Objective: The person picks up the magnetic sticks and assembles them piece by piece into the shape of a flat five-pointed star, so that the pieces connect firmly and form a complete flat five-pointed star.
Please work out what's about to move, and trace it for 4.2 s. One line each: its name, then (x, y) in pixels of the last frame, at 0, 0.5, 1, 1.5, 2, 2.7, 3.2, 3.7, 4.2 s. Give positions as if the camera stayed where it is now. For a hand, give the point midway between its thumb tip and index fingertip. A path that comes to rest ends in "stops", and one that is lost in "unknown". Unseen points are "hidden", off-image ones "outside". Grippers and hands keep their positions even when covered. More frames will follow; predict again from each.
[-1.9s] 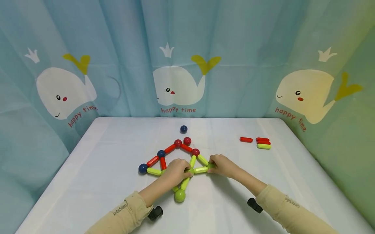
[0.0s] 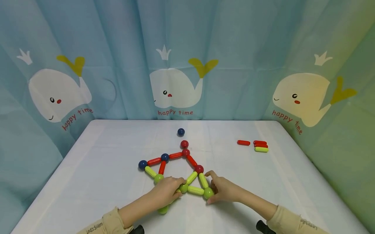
magnetic stick-and-ball star frame: (175, 174) (174, 175) (167, 176) (164, 175) stops
green magnetic ball: (209, 193) (207, 196) (185, 209) (165, 212) (163, 212) (167, 210) (171, 210) stops
green magnetic stick: (261, 150) (261, 150) (261, 150) (258, 150) (258, 149) (253, 153) (207, 172) (196, 181) (196, 181)
left hand: (192, 190) (190, 192) (173, 191) (161, 186) (186, 188) (191, 185) stops
right hand: (212, 188) (215, 188) (242, 162) (260, 151) (266, 150) (260, 153) (214, 173) (208, 174) (247, 142)

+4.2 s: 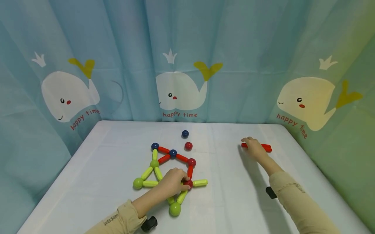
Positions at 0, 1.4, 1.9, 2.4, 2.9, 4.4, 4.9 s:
red magnetic stick: (246, 145) (200, 163) stops
red magnetic ball: (189, 146) (189, 146) (189, 146) (189, 146) (189, 146) (213, 161) (210, 166)
right hand: (250, 145) (206, 163) (204, 164) (203, 161) (197, 146) (218, 162) (216, 168)

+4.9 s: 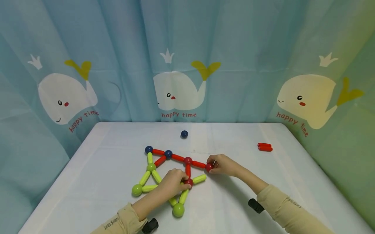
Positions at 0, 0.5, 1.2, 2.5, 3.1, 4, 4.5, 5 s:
magnetic stick-and-ball star frame: (168, 174) (169, 173) (169, 174) (177, 174) (177, 174) (173, 174) stops
green magnetic ball: (178, 210) (178, 210) (178, 210) (151, 204) (150, 203) hidden hidden hidden
green magnetic stick: (199, 179) (199, 179) (199, 179) (190, 200) (189, 199) (183, 200) stops
red magnetic stick: (199, 165) (199, 165) (199, 165) (199, 190) (198, 190) (194, 192) stops
red magnetic ball: (210, 167) (209, 171) (209, 171) (202, 204) (201, 204) (196, 207) stops
left hand: (196, 186) (197, 186) (192, 186) (170, 163) (175, 160) (188, 194) (200, 182) (201, 179)
right hand: (216, 169) (215, 173) (215, 174) (209, 207) (210, 205) (263, 157) (275, 150) (277, 151)

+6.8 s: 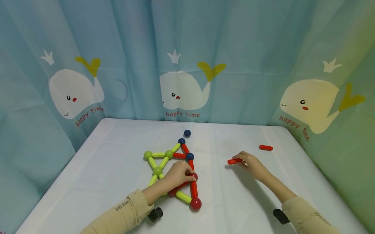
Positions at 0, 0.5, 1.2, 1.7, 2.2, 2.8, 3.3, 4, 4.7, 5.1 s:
magnetic stick-and-ball star frame: (175, 171) (174, 171) (174, 171) (174, 171) (174, 172) (166, 170) stops
green magnetic stick: (184, 197) (184, 197) (184, 197) (184, 197) (184, 197) (172, 200) (174, 196) stops
red magnetic stick: (194, 190) (194, 190) (194, 190) (194, 190) (194, 190) (183, 193) (185, 190) stops
red magnetic ball: (196, 203) (196, 203) (196, 203) (196, 203) (196, 203) (182, 207) (185, 204) stops
red magnetic stick: (234, 161) (215, 168) (203, 172) (201, 174) (201, 172) (195, 175) (196, 172) stops
red magnetic stick: (266, 148) (266, 148) (266, 148) (266, 148) (266, 148) (266, 148) (263, 148) (263, 148) (256, 150) (238, 148)
left hand: (202, 177) (202, 177) (202, 176) (202, 176) (201, 178) (194, 179) (195, 178) (193, 158) (192, 155) (191, 155)
right hand: (243, 162) (223, 170) (212, 171) (211, 173) (213, 168) (252, 151) (268, 149) (272, 148) (263, 150) (245, 148)

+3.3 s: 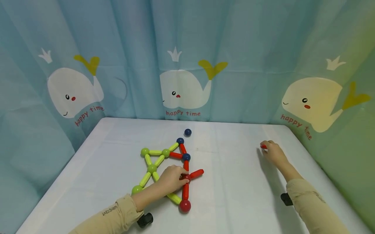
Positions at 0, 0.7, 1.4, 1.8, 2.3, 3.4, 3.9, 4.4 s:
red magnetic stick: (265, 147) (265, 147) (258, 149) (240, 147) (216, 149) (195, 157) stops
left hand: (196, 178) (194, 158) stops
right hand: (270, 148) (274, 147) (265, 149) (246, 148) (223, 150) (201, 156) (202, 151) (203, 138)

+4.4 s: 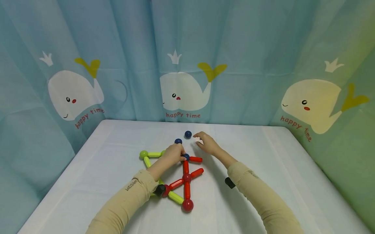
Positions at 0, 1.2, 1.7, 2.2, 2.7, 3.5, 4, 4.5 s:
magnetic stick-and-ball star frame: (169, 172) (169, 171) (169, 172) (169, 172) (169, 172) (169, 171) (174, 170) (195, 165)
green magnetic stick: (176, 198) (176, 198) (176, 198) (176, 198) (176, 198) (176, 198) (183, 197) (207, 190)
red magnetic stick: (187, 191) (187, 191) (187, 191) (187, 191) (187, 191) (187, 191) (193, 190) (216, 182)
red magnetic ball: (187, 205) (187, 205) (187, 205) (187, 205) (187, 205) (187, 205) (194, 204) (220, 195)
red magnetic stick: (197, 173) (197, 173) (197, 173) (197, 173) (197, 173) (199, 170) (201, 171) (219, 164)
red magnetic stick: (196, 159) (196, 159) (196, 159) (196, 159) (196, 159) (196, 161) (200, 161) (216, 155)
blue magnetic ball: (188, 135) (195, 141) (203, 146) (208, 152) (207, 161) (206, 165) (210, 164) (226, 158)
left hand: (193, 158) (193, 158) (192, 158) (198, 163) (197, 167) (205, 175) (200, 166) (183, 165)
right hand: (203, 140) (201, 142) (209, 146) (214, 152) (213, 161) (212, 164) (216, 165) (227, 158)

